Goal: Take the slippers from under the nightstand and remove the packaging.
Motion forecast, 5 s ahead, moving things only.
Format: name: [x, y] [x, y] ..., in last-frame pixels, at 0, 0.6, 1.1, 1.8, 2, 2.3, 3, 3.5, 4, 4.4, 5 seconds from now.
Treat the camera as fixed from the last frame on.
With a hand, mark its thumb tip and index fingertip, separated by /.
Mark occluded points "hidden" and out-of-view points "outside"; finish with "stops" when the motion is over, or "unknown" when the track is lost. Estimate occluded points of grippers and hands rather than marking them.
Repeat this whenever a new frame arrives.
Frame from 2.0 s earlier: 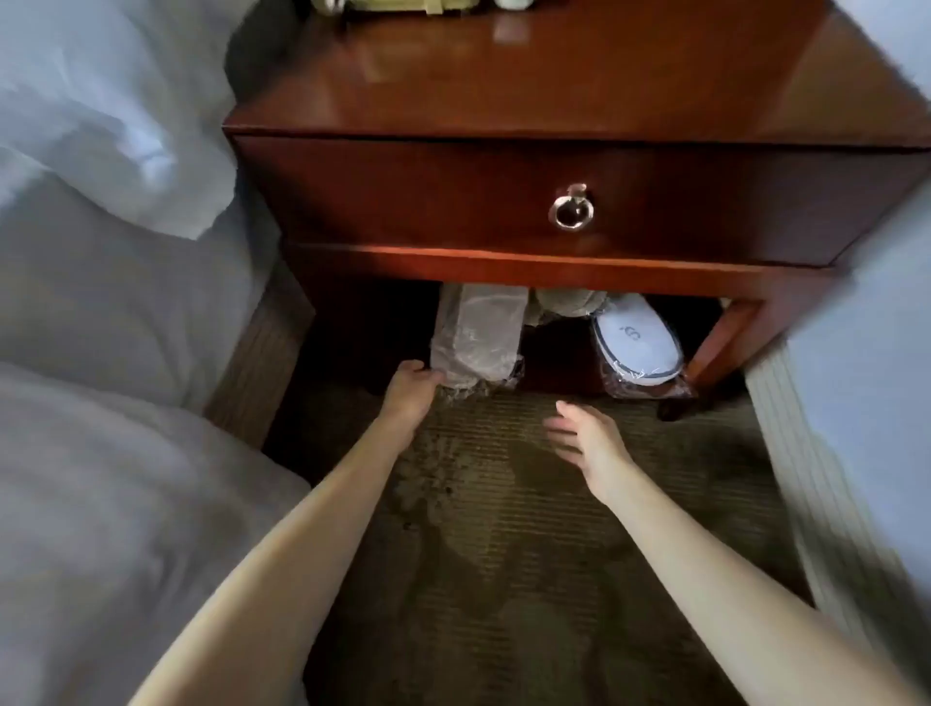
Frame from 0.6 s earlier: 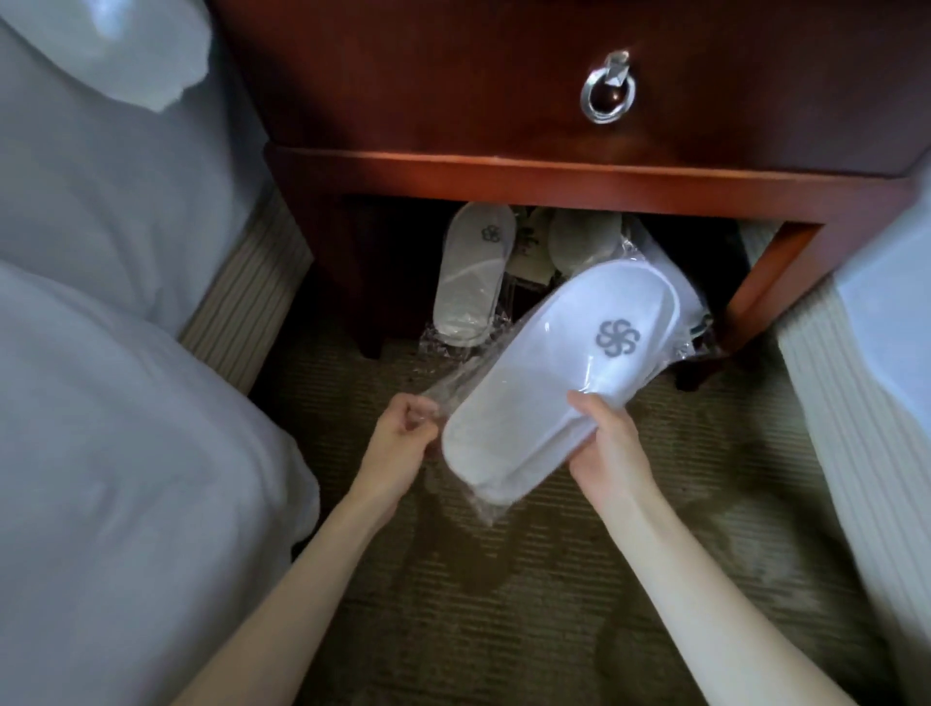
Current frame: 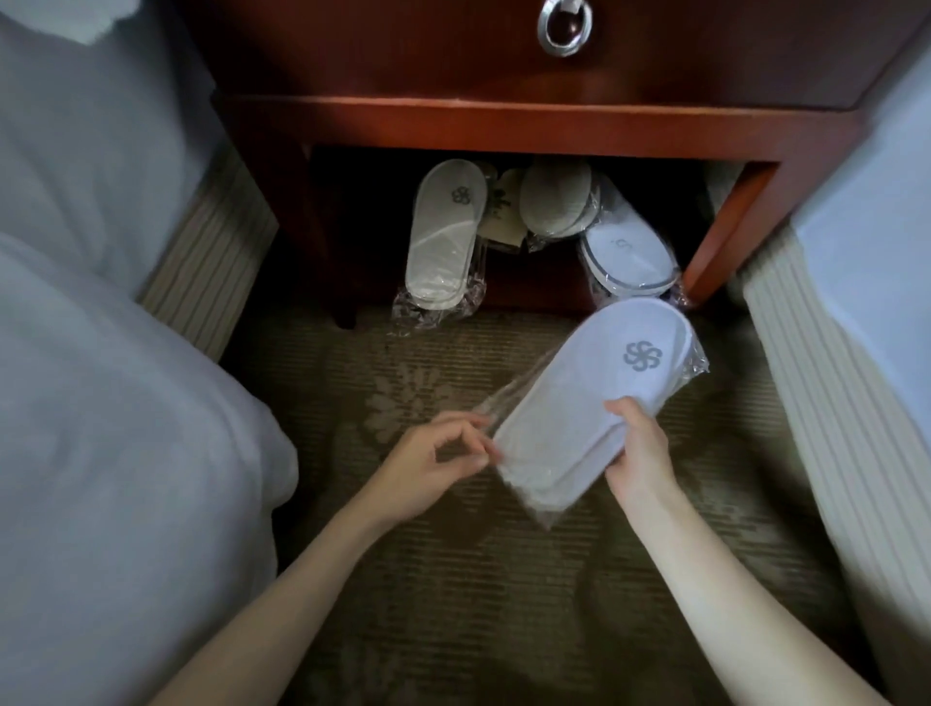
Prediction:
white slipper with flower logo: [594, 393] [592, 382] [600, 377] [541, 376] [528, 383] [509, 393] [427, 365] [424, 319] [483, 353] [535, 354] hidden
white slipper with flower logo: [589, 422] [593, 412] [600, 402] [544, 398] [531, 404] [513, 418] [425, 397] [433, 345] [492, 380] [554, 391] hidden
clear plastic wrapper: [589, 408] [585, 401] [583, 392] [527, 386] [517, 391] [520, 396] [613, 393] [561, 429] [551, 406] stops
left hand: [491, 457]/[493, 466] [478, 452]/[475, 451] [454, 432]/[470, 412] [458, 417]/[455, 394] [437, 422]/[441, 396] [405, 423]/[422, 396] [315, 388]/[316, 393] [350, 387]/[341, 372] [438, 428]/[429, 403] [486, 467]/[471, 436] unknown
right hand: [597, 403]/[603, 391] [593, 397]/[606, 380] [594, 392]/[605, 372] [615, 363]/[608, 356] [626, 366]/[612, 365] [631, 386]/[618, 387] [696, 441]/[685, 429] [666, 458]/[664, 455] [569, 443]/[570, 447] [531, 408]/[542, 368] unknown

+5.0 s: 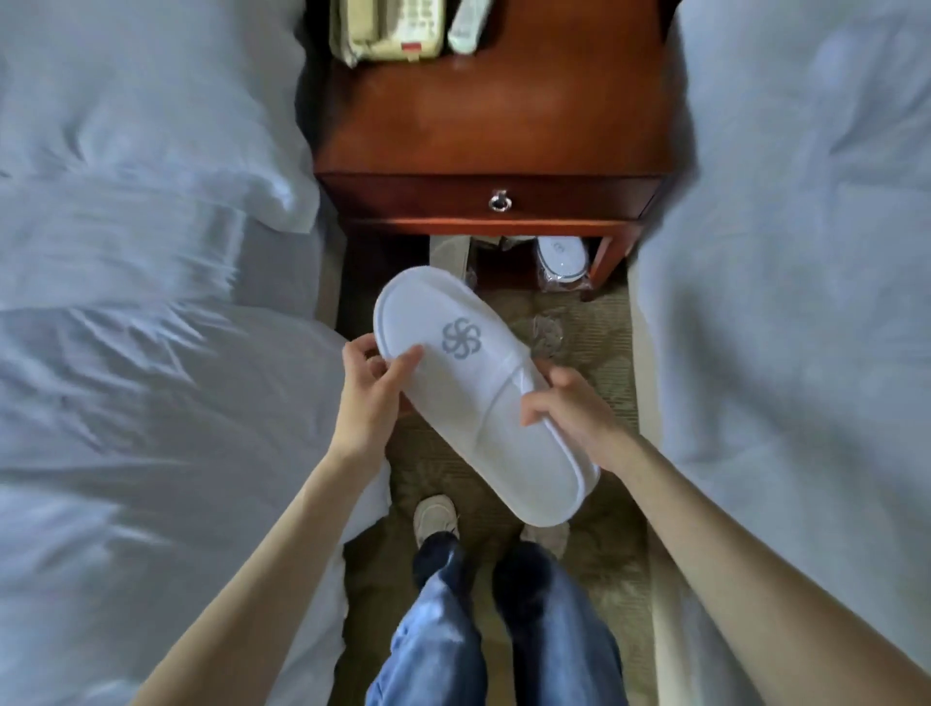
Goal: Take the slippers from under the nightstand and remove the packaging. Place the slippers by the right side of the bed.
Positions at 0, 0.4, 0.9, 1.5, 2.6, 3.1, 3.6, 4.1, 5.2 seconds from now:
white slipper with flower logo: [480, 393] [493, 618] outside outside [564, 576] [588, 564] [584, 571] [593, 567] [593, 567]
white slipper with flower logo: [498, 393] [522, 631] outside outside [586, 635] [590, 625] [588, 625] [585, 626] [592, 620]
left hand: [415, 344]/[387, 335] [293, 463]/[284, 448] outside outside [535, 572]/[540, 564] [557, 555]/[563, 540] [553, 590]/[562, 566] [544, 607]/[549, 576] outside
right hand: [520, 420]/[514, 399] [551, 672]/[558, 604] outside outside [589, 653]/[593, 639] [584, 641]/[594, 629] [584, 643]/[589, 633] [581, 645]/[597, 646] outside

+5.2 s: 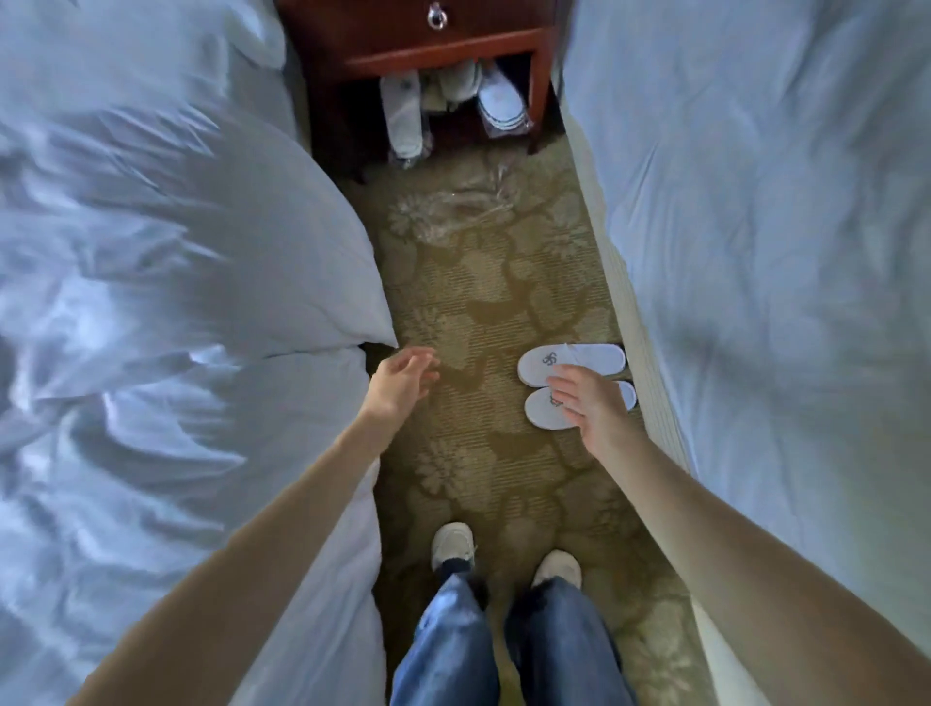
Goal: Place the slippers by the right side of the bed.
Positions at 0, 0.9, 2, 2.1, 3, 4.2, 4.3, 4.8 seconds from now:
white slipper with flower logo: [403, 116] [403, 116] [403, 116] [403, 116] [404, 119] outside outside outside
white slipper with partial flower logo: hidden hidden hidden hidden [407, 130] outside outside outside
clear plastic wrapper: [404, 124] [404, 124] [404, 124] [404, 124] [406, 125] outside outside outside
left hand: [423, 353]/[437, 357] [353, 138]/[373, 156] [371, 96]/[368, 111] [381, 120]/[375, 132] [405, 150]/[400, 146] outside outside outside
right hand: [557, 366]/[548, 374] [528, 141]/[515, 161] [450, 59]/[452, 67] [446, 85]/[448, 93] [423, 148]/[424, 143] outside outside outside

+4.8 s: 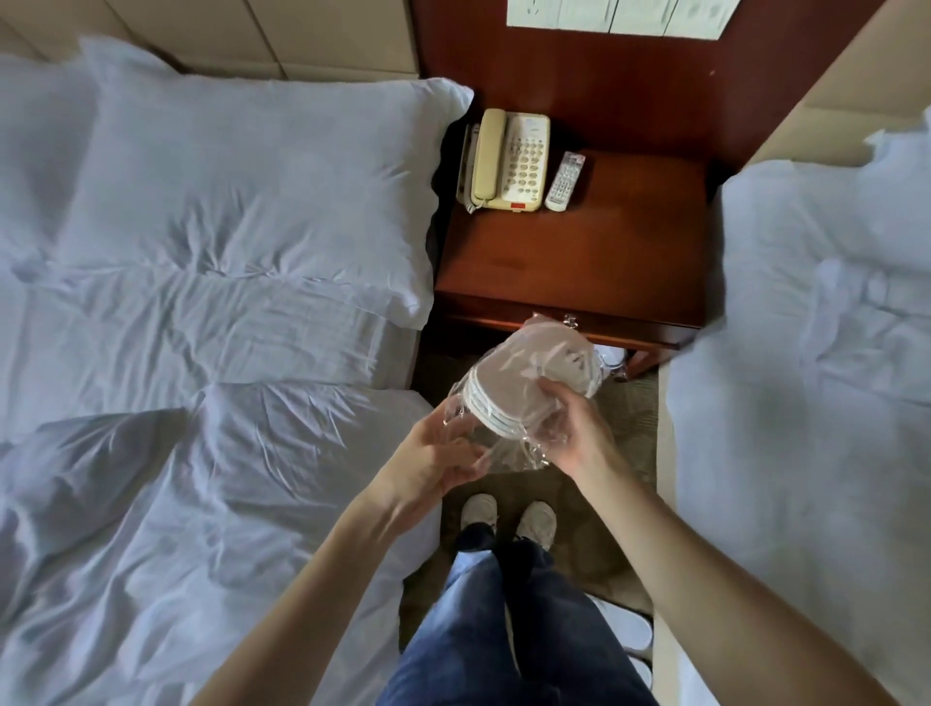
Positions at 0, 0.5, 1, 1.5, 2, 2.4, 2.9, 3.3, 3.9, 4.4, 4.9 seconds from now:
white slipper with flower logo: [531, 376] [566, 318] [562, 369] [499, 483] [545, 639] [565, 675] [477, 628] [476, 635] [510, 555] [510, 564] [497, 577]
white slipper with partial flower logo: [525, 390] [568, 328] [564, 376] [503, 487] [546, 638] [565, 675] [477, 636] [476, 643] [509, 561] [508, 570] [491, 585]
clear plastic wrapper: [527, 393] [556, 348] [557, 383] [502, 483] [547, 608] [565, 639] [568, 586] [587, 507] [570, 451] [555, 428] [555, 428]
left hand: [481, 470]/[499, 399] [464, 422]/[450, 381] [469, 429]/[482, 435] [425, 541]/[426, 514] [448, 677]/[455, 643] [474, 690]/[477, 656] [401, 645]/[407, 627] [418, 640]/[417, 625] [459, 544]/[462, 533] [461, 542]/[466, 538] [445, 552]/[450, 547]
right hand: [534, 382]/[530, 381] [556, 339]/[559, 332] [546, 391]/[552, 371] [494, 500]/[510, 465] [637, 616]/[615, 593] [651, 664]/[631, 661] [639, 614]/[621, 616] [610, 531]/[592, 533] [574, 487]/[580, 477] [539, 496]/[537, 491] [506, 570]/[502, 554]

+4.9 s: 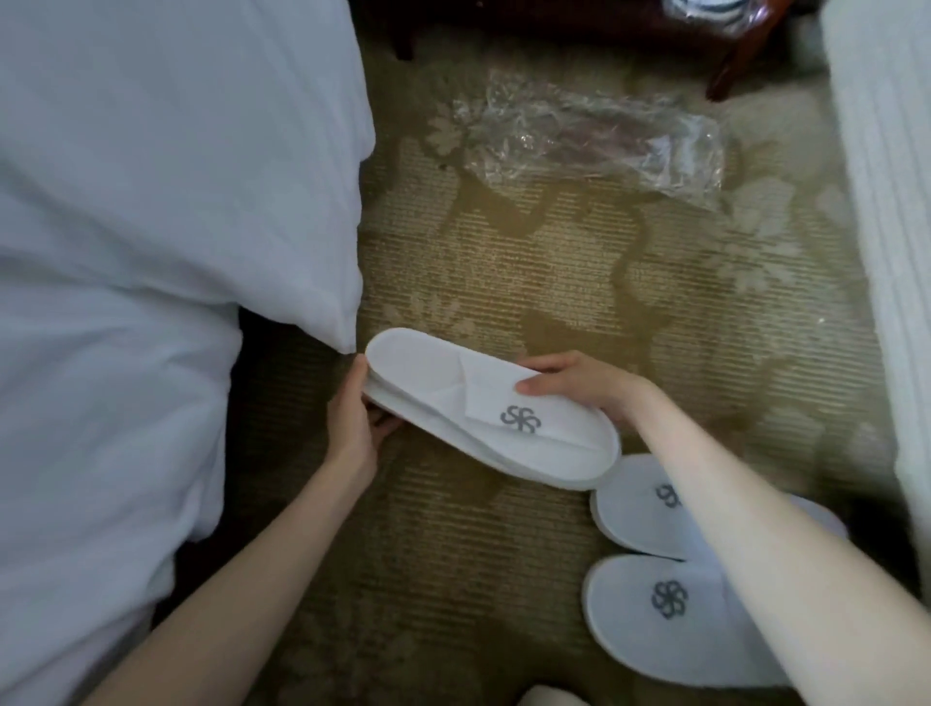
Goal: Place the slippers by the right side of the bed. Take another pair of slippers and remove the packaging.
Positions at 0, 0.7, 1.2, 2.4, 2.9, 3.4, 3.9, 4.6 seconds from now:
white slipper with flower logo: [493, 405] [397, 461] [368, 444] [352, 447] stops
white slipper with partial flower logo: [477, 434] [356, 519] [364, 549] [360, 547] [354, 546] [293, 522] stops
left hand: [366, 354]/[380, 353] [219, 509]/[205, 496] [221, 544]/[192, 531] [388, 624]/[371, 516] [358, 550]/[356, 505] [381, 397]/[397, 389] [420, 334]/[444, 328] unknown
right hand: [513, 390]/[502, 368] [430, 430]/[419, 438] [389, 401]/[370, 382] [378, 453]/[364, 399] [396, 443]/[383, 408] [500, 351]/[496, 345] [601, 329]/[584, 316] unknown

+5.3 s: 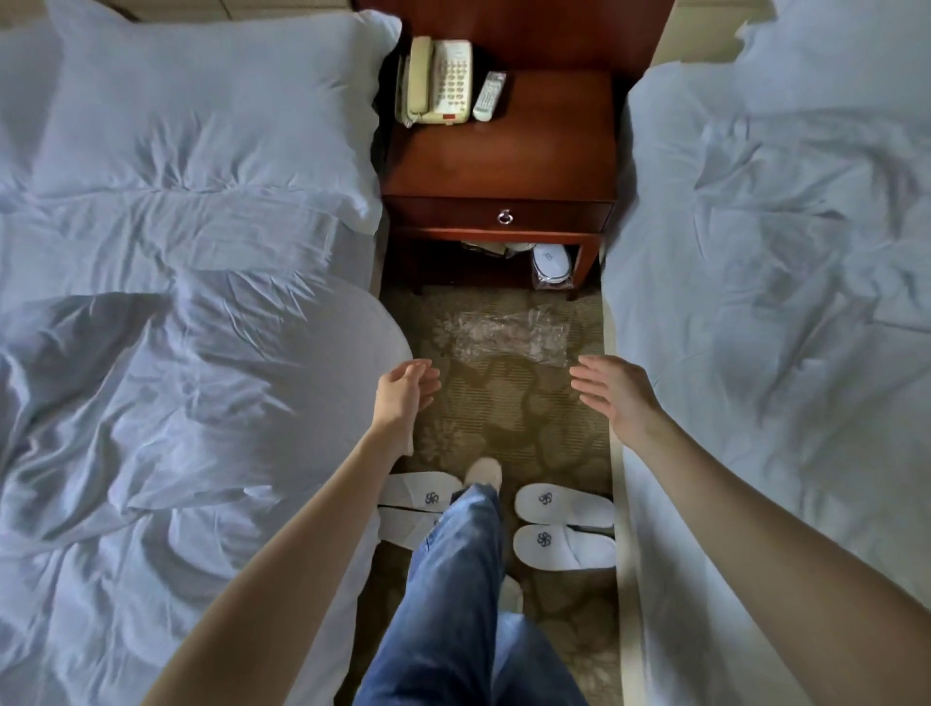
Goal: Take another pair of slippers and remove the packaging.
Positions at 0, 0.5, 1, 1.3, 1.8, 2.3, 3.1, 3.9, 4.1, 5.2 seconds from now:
wrapped slippers with dark trim: [551, 265] [551, 265] [551, 265] [551, 265] [547, 267] [543, 260] [542, 264] [520, 303] [529, 298] [525, 269]
wrapped slippers with textured white soles: [516, 249] [516, 249] [516, 249] [516, 249] [516, 249] [516, 249] [511, 249] [488, 234] [497, 203] [526, 207]
left hand: [417, 364]/[432, 363] [429, 251]/[435, 258] [445, 251]/[448, 259] [471, 269]/[469, 272] [498, 261]/[496, 260] [503, 263]/[502, 260] [513, 243]/[510, 246] [485, 297]/[482, 290] [483, 287]/[481, 275] [497, 302]/[488, 273]
right hand: [589, 360]/[577, 359] [543, 242]/[540, 248] [544, 249]/[542, 249] [546, 268]/[552, 275] [541, 263]/[553, 253] [532, 257]/[564, 255] [543, 262]/[551, 258] [532, 289]/[531, 283] [538, 268]/[531, 266] [531, 245]/[528, 247]

